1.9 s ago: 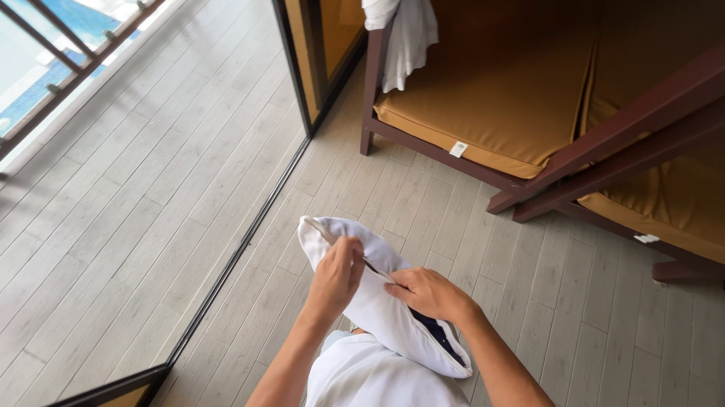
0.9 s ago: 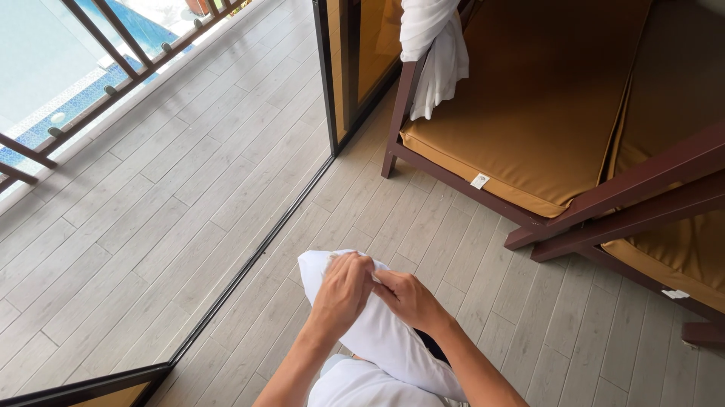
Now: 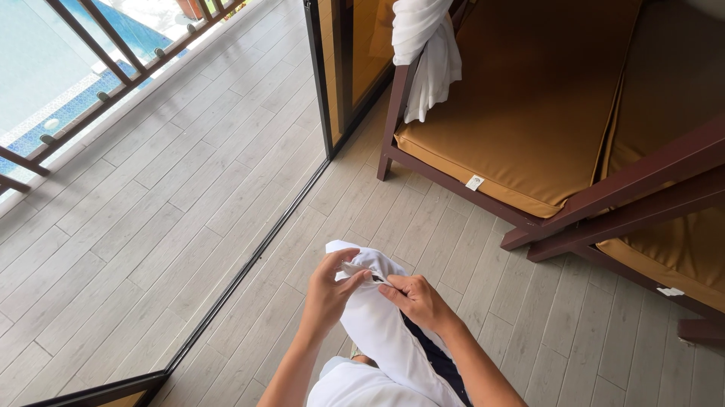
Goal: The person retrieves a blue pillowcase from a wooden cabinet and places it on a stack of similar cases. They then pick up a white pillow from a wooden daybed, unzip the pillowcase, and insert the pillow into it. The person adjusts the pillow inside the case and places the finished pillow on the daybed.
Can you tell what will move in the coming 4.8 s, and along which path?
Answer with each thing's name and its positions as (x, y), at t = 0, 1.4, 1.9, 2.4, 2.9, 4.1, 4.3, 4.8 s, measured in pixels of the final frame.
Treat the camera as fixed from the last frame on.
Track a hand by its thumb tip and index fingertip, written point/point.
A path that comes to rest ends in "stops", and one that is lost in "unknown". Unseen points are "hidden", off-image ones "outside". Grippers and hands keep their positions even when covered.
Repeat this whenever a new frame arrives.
white pillowcase: (376, 322) (380, 263) (398, 273) (389, 287) (423, 241) (503, 179) (492, 136) (485, 163)
navy star-patterned pillow: (431, 348) (472, 339) (481, 344) (417, 332) (449, 272) (528, 222) (556, 197) (504, 210)
left hand: (366, 270)/(358, 253) (389, 270)/(403, 282) (402, 283)/(416, 288) (390, 265)/(389, 263) (396, 318)/(389, 304) (461, 183)/(489, 194) (493, 167)/(518, 182) (470, 142)/(466, 146)
right hand: (380, 288)/(406, 297) (414, 297)/(426, 289) (421, 308)/(430, 314) (432, 297)/(431, 320) (524, 257)/(508, 267) (609, 263)/(608, 265) (515, 207)/(539, 184) (465, 208)/(468, 177)

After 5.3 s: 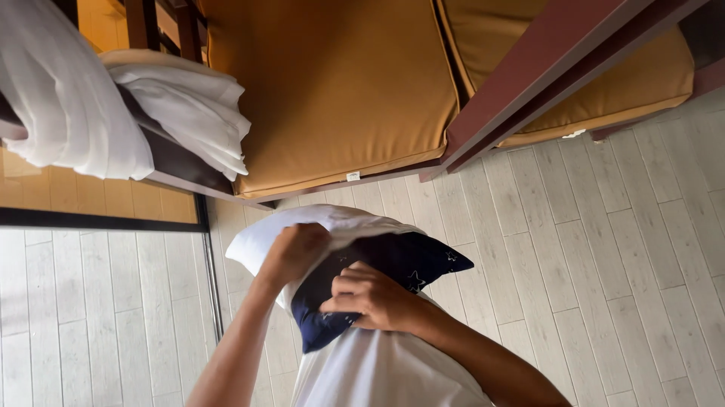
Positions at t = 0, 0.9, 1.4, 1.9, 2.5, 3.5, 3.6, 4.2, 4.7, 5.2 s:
white pillowcase: (317, 224) (359, 219) (353, 226) (303, 237) (288, 234) (323, 237) (328, 244) (316, 249) (321, 237) (331, 229)
navy star-patterned pillow: (379, 271) (427, 261) (370, 306) (326, 307) (337, 277) (397, 307) (403, 313) (400, 296) (394, 297) (414, 291)
left hand: (324, 239)/(320, 235) (356, 247)/(379, 247) (297, 231)/(299, 213) (311, 263)/(304, 265) (306, 250)/(301, 244) (329, 289)/(322, 267) (333, 292)/(334, 273) (314, 281)/(329, 285) (316, 264)/(328, 255) (343, 298)/(349, 289)
right hand: (351, 322)/(326, 305) (435, 217)/(443, 216) (322, 316)/(320, 298) (349, 309)/(357, 281) (379, 219)/(381, 204) (381, 291)/(361, 279) (383, 302)/(366, 291) (382, 328)/(364, 325) (368, 356)/(346, 354) (395, 279)/(376, 274)

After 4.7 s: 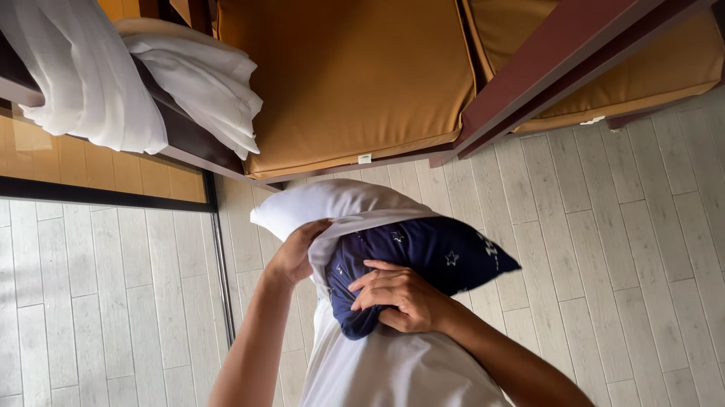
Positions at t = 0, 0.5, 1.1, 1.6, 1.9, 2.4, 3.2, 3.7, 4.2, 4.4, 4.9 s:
white pillowcase: (334, 206) (345, 197) (336, 203) (306, 214) (323, 199) (359, 146) (369, 206) (342, 202) (309, 218) (318, 221) (332, 176)
navy star-patterned pillow: (408, 262) (429, 254) (416, 262) (387, 261) (398, 231) (450, 229) (438, 271) (416, 262) (434, 214) (445, 237) (442, 238)
left hand: (330, 232)/(341, 225) (357, 264)/(362, 257) (325, 230)/(321, 218) (328, 229)/(335, 239) (342, 242)/(346, 246) (372, 228)/(350, 195) (354, 235)/(355, 230) (356, 224)/(347, 213) (361, 228)/(384, 231) (369, 258)/(389, 260) (359, 244)/(352, 229)
right hand: (385, 315)/(363, 313) (411, 243)/(393, 237) (381, 305)/(362, 305) (479, 237)/(476, 229) (449, 163)/(434, 138) (441, 219)/(424, 197) (386, 307)/(359, 298) (369, 330)/(337, 339) (427, 214)/(424, 189) (408, 185)/(417, 146) (411, 197)/(412, 170)

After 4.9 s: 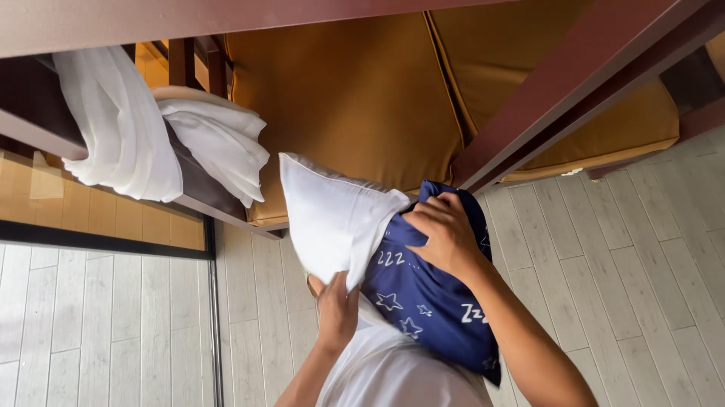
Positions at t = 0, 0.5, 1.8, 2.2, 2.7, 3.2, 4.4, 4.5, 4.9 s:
white pillowcase: (334, 220) (341, 242) (327, 257) (345, 211) (301, 251) (270, 264) (267, 312) (257, 318) (242, 326)
navy star-patterned pillow: (436, 283) (453, 291) (400, 319) (444, 270) (397, 287) (372, 286) (396, 284) (395, 281) (385, 266)
left hand: (356, 287)/(350, 272) (365, 267)/(364, 258) (330, 287)/(311, 275) (346, 275)/(358, 264) (320, 263)/(330, 264) (317, 250)/(307, 247) (345, 274)/(337, 279) (326, 271)/(329, 270) (325, 283)/(324, 278)
right hand: (407, 243)/(409, 218) (392, 306)/(381, 299) (408, 266)/(418, 254) (429, 266)/(416, 242) (380, 310)/(358, 305) (359, 311)/(341, 319) (377, 297)/(353, 292) (376, 293)/(348, 287) (334, 245)/(340, 220)

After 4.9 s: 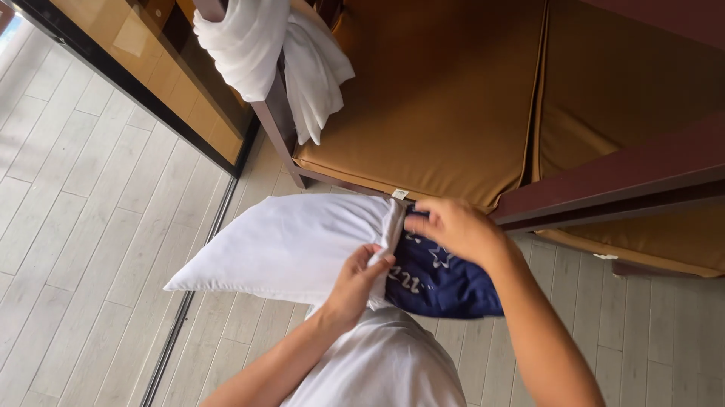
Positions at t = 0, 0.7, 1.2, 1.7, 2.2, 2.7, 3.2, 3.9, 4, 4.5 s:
white pillowcase: (294, 249) (332, 238) (330, 198) (343, 206) (324, 211) (314, 212) (296, 224) (313, 263) (319, 258) (340, 228)
navy star-patterned pillow: (442, 271) (445, 296) (420, 270) (438, 278) (438, 269) (435, 279) (437, 281) (453, 304) (450, 313) (432, 302)
left hand: (383, 255)/(382, 251) (392, 272)/(379, 249) (329, 237)/(334, 228) (346, 281)/(345, 276) (345, 247)/(349, 255) (343, 233)/(348, 239) (368, 239)/(356, 235) (393, 295)/(396, 304) (396, 309)/(394, 316) (394, 288)/(387, 259)
right hand: (408, 227)/(418, 209) (427, 211)/(435, 214) (373, 226)/(384, 196) (388, 227)/(395, 213) (374, 245)/(384, 237) (371, 267)/(382, 256) (366, 286)/(374, 280) (422, 229)/(430, 225) (420, 239)/(428, 241) (434, 227)/(436, 236)

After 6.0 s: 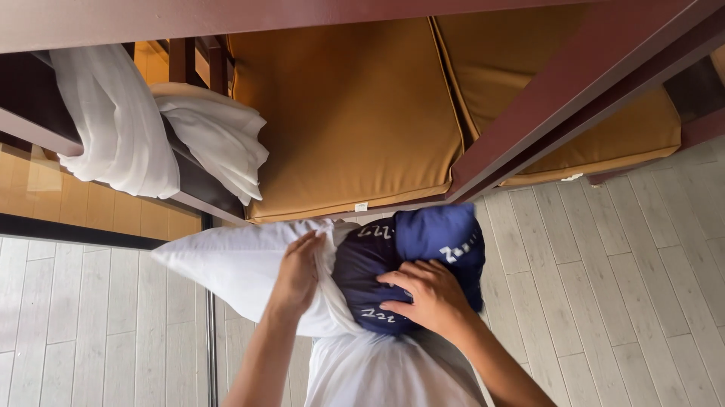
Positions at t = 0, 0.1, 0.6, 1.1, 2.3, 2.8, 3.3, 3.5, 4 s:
white pillowcase: (261, 271) (259, 270) (267, 291) (244, 335) outside outside (265, 362) (311, 332) (372, 348)
navy star-patterned pillow: (408, 266) (412, 261) (420, 292) (367, 292) (313, 363) (352, 370) (420, 368) (451, 358) outside
left hand: (324, 237)/(335, 233) (334, 251)/(343, 244) (350, 290)/(354, 309) (313, 353)/(293, 348) outside/(219, 405) outside/(279, 382) (334, 391)/(314, 368) (352, 374)/(350, 362) (431, 376)/(422, 358)
right hand: (382, 303)/(383, 281) (390, 307)/(392, 283) (382, 239)/(387, 249) (316, 239)/(321, 241) (273, 405)/(281, 385) (287, 380)/(292, 334) (359, 385)/(365, 364) (404, 394)/(401, 377) outside

